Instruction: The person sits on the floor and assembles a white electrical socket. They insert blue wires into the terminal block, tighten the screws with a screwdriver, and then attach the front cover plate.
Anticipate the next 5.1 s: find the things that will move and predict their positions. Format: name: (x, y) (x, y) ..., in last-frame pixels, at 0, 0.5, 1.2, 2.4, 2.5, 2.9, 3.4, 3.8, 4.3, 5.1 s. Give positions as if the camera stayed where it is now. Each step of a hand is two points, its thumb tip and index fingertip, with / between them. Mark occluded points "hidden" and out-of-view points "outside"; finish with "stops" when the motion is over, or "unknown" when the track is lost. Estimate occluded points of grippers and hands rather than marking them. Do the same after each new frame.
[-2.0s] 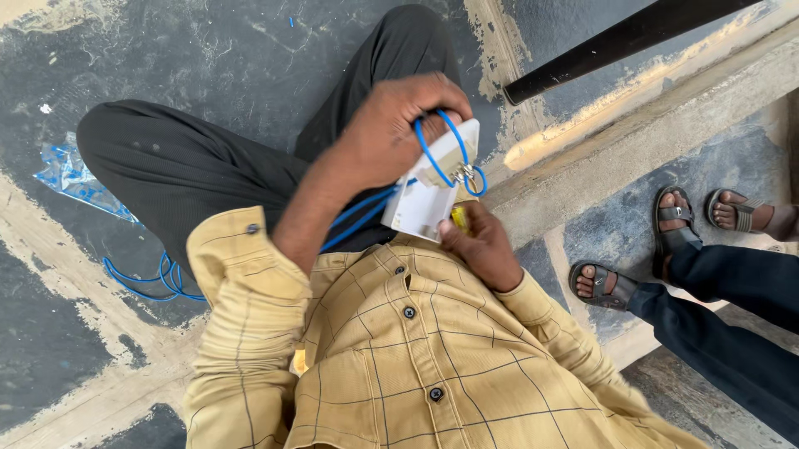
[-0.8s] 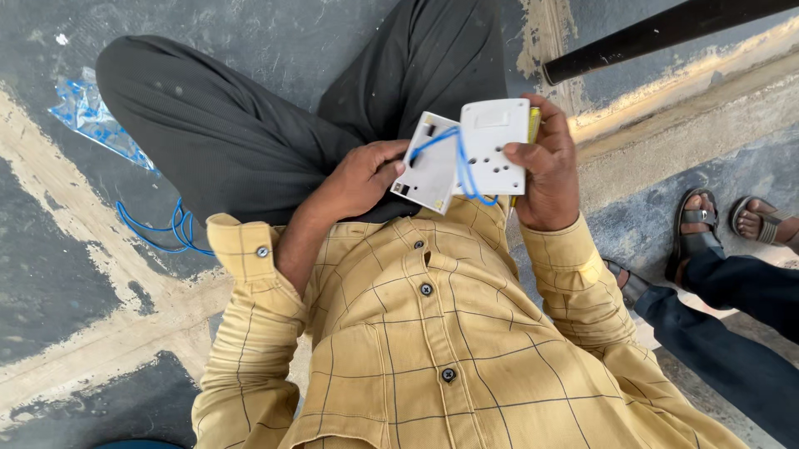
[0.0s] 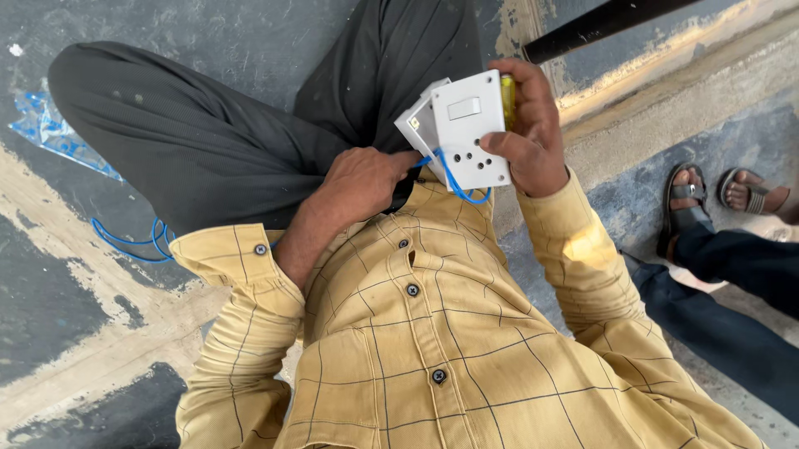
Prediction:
white socket front plate with switch: (471, 131) (450, 133) (459, 128) (431, 134) (430, 136) (440, 137) (436, 127) (417, 115) (431, 106) (415, 114)
white socket back box: (422, 130) (413, 145) (420, 147) (419, 176) (415, 173) (401, 157) (383, 137) (378, 137) (399, 132) (380, 141)
blue wires: (427, 160) (414, 165) (291, 204) (305, 188) (307, 187) (308, 185) (352, 159) (365, 152) (379, 145) (279, 184)
yellow screwdriver: (508, 100) (480, 102) (492, 97) (450, 109) (449, 112) (489, 114) (486, 98) (466, 84) (478, 78) (463, 92)
left hand: (397, 177)/(408, 165) (378, 178)/(402, 162) (422, 185)/(410, 147) (456, 188)/(410, 78) (458, 185)/(411, 79) (462, 187)/(430, 82) (380, 160)/(365, 129) (369, 159)/(367, 143) (380, 150)/(378, 129) (372, 162)/(375, 160)
right hand: (487, 145)/(494, 70) (463, 135)/(465, 74) (475, 126)/(475, 67) (433, 122)/(434, 79) (432, 121)/(433, 78) (451, 125)/(469, 85) (454, 107)/(452, 99) (437, 94)/(436, 87) (448, 85)/(451, 79) (440, 92)/(440, 87)

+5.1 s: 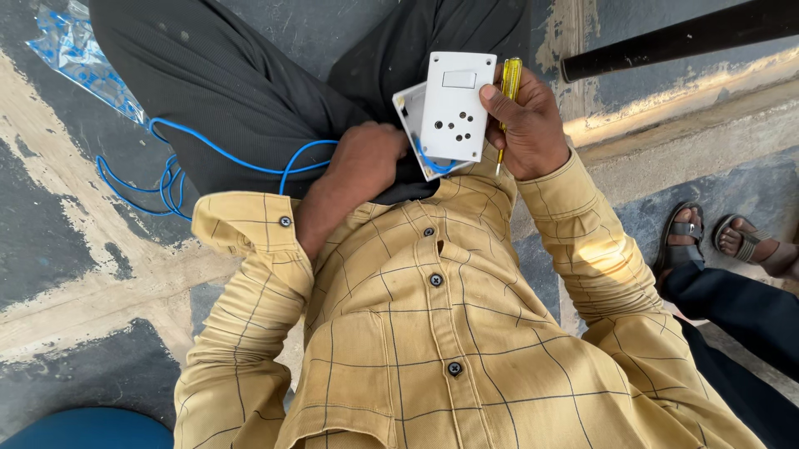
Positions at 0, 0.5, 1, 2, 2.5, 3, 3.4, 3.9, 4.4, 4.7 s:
white socket front plate with switch: (457, 107) (439, 122) (437, 131) (456, 126) (496, 141) (505, 137) (511, 137) (523, 126) (536, 142) (537, 157)
white socket back box: (416, 128) (403, 142) (409, 142) (486, 137) (543, 147) (538, 133) (541, 131) (566, 97) (580, 87) (574, 104)
blue wires: (300, 156) (300, 153) (303, 168) (416, 141) (197, 197) (185, 183) (176, 168) (165, 172) (164, 169) (375, 145)
yellow screwdriver: (509, 94) (483, 93) (482, 101) hidden hidden hidden hidden hidden hidden (528, 66)
left hand: (398, 149)/(401, 148) (373, 141)/(368, 140) (381, 130)/(391, 97) (455, 199)/(472, 47) (459, 213)/(546, 63) (461, 209)/(553, 62) (466, 213)/(573, 56) (477, 191)/(581, 61) (505, 165)/(592, 83) (520, 162)/(579, 99)
right hand: (487, 89)/(487, 85) (459, 98)/(456, 95) (456, 112)/(457, 102) (510, 117)/(462, 111) (591, 104)/(492, 77) (581, 87)/(482, 74) (584, 80)/(488, 65) (516, 145)/(500, 48) (540, 160)/(502, 54) (548, 171)/(500, 67)

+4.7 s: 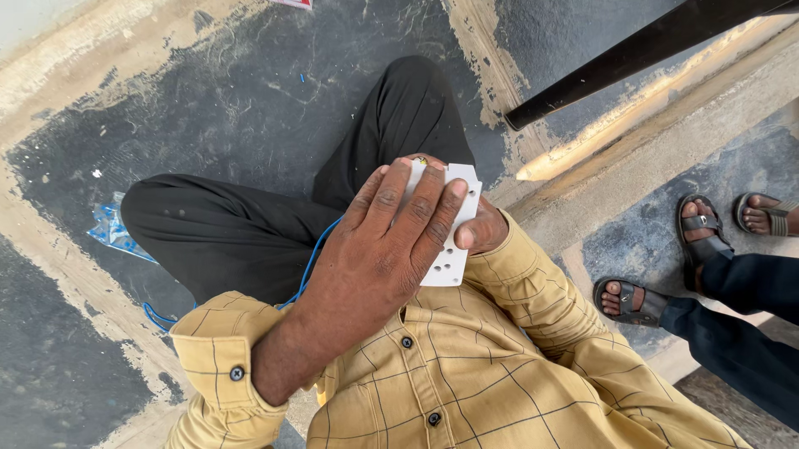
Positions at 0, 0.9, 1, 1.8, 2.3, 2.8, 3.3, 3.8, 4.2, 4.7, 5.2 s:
white socket front plate with switch: (447, 227) (448, 236) (449, 235) (425, 156) (449, 117) (407, 81) (396, 119) (395, 125) (400, 132) (406, 145) (405, 143)
white socket back box: (467, 177) (470, 189) (470, 189) (431, 142) (414, 121) (376, 81) (369, 121) (366, 130) (372, 137) (375, 149) (374, 151)
blue wires: (315, 256) (325, 252) (169, 313) (158, 308) (327, 170) (287, 184) (285, 203) (295, 205) (296, 210) (300, 218) (296, 209)
yellow screwdriver: (421, 161) (428, 168) (427, 167) hidden hidden (400, 147) (399, 179) (401, 180) (405, 186) (411, 199) (410, 196)
small printed cardboard box: (292, 3) (292, 3) (292, 3) (292, 3) outside (286, 134) (304, 161) (304, 171) (310, 188) (316, 198) (300, 159)
left hand: (431, 236)/(452, 182) (432, 250)/(458, 204) (434, 248)/(458, 201) (403, 223)/(391, 91) outside (258, 143)/(269, 125) (280, 135)/(269, 107) (294, 140)/(287, 129) (291, 154)/(289, 147) (311, 189)/(326, 172) (286, 148)/(291, 129)
right hand: (463, 235)/(405, 165) (452, 247)/(404, 173) (452, 246)/(403, 173) (424, 169)/(416, 137) (447, 119)/(438, 97) (410, 85)/(395, 72) (391, 124)/(385, 105) (389, 130)/(383, 114) (395, 136)/(387, 120) (401, 150)/(394, 132) (400, 150)/(395, 132)

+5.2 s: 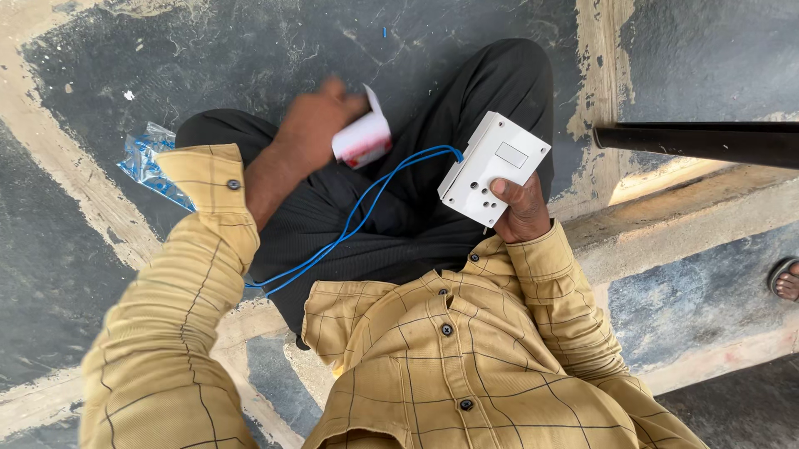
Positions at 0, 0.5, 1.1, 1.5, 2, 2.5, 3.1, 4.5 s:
blue wires: (360, 212) (359, 210) (366, 200) (363, 203) (361, 204) (374, 200) (381, 198) (384, 192)
small printed cardboard box: (361, 132) (361, 77) (372, 60) (370, 68) (340, 65) (358, 58) (326, 62) (311, 70)
left hand: (354, 126)/(364, 105) (346, 86)/(340, 23) (373, 87)/(381, 8) (368, 105)/(385, 10) (347, 80)/outside (349, 92)/outside (330, 105)/outside (422, 57)/(418, 51)

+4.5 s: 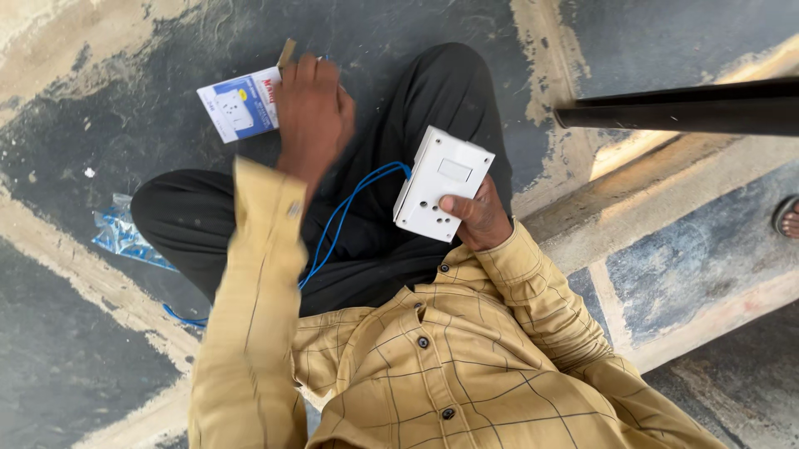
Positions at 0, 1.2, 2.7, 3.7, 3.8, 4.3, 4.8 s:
white socket front plate with switch: (444, 185) (498, 235) (483, 235) (470, 245) (470, 242) (473, 247) (461, 241)
white socket back box: (408, 182) (494, 209) (480, 204) (461, 215) (460, 214) (459, 218) (436, 221)
blue wires: (335, 224) (360, 232) (361, 213) (346, 234) (346, 232) (343, 231) (337, 235)
yellow screwdriver: hidden (533, 214) (518, 211) (522, 238) (525, 237) hidden hidden
left hand: (347, 83)/(342, 77) (477, 234)/(476, 224) (465, 215)/(463, 206) (424, 237)/(422, 231) (423, 236)/(420, 229) (425, 233)/(424, 226) (409, 237)/(413, 207)
right hand: (439, 198)/(430, 161) (513, 261)/(497, 187) (496, 250)/(484, 193) (482, 279)/(499, 211) (480, 279)/(499, 209) (486, 277)/(504, 209) (488, 263)/(460, 209)

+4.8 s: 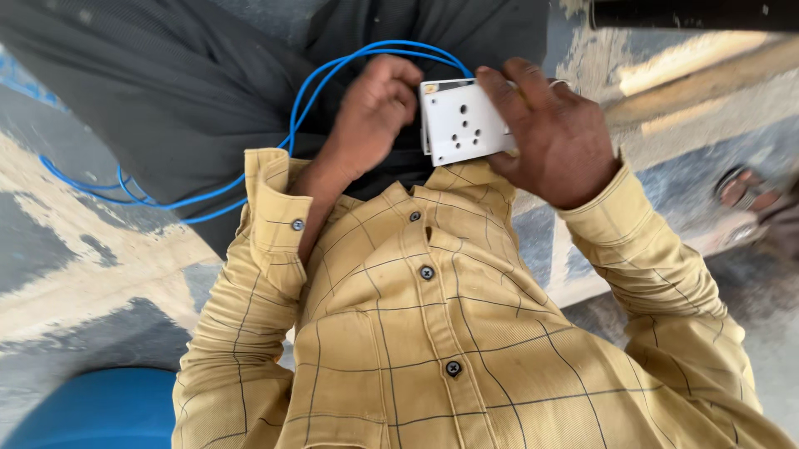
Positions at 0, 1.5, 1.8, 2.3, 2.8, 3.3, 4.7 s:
white socket front plate with switch: (472, 122) (513, 102) (542, 84) (526, 108) (499, 145) (494, 143) (483, 89)
white socket back box: (447, 91) (470, 111) (490, 95) (479, 103) (474, 106) (470, 105) (442, 104)
blue wires: (315, 85) (328, 89) (324, 93) (230, 174) (316, 57) (294, 49) (296, 96)
yellow screwdriver: hidden (555, 85) (580, 78) (565, 83) hidden hidden (521, 81)
left hand: (407, 109)/(420, 67) (480, 72)/(466, 50) (487, 103)/(482, 69) (476, 65)/(478, 51) (441, 71)/(438, 70) (412, 57)/(408, 58) (458, 135)/(444, 46)
right hand: (493, 157)/(487, 75) (518, 142)/(525, 59) (535, 139)/(544, 56) (532, 146)/(518, 69) (528, 167)/(484, 111) (518, 168)/(484, 106) (496, 138)/(494, 50)

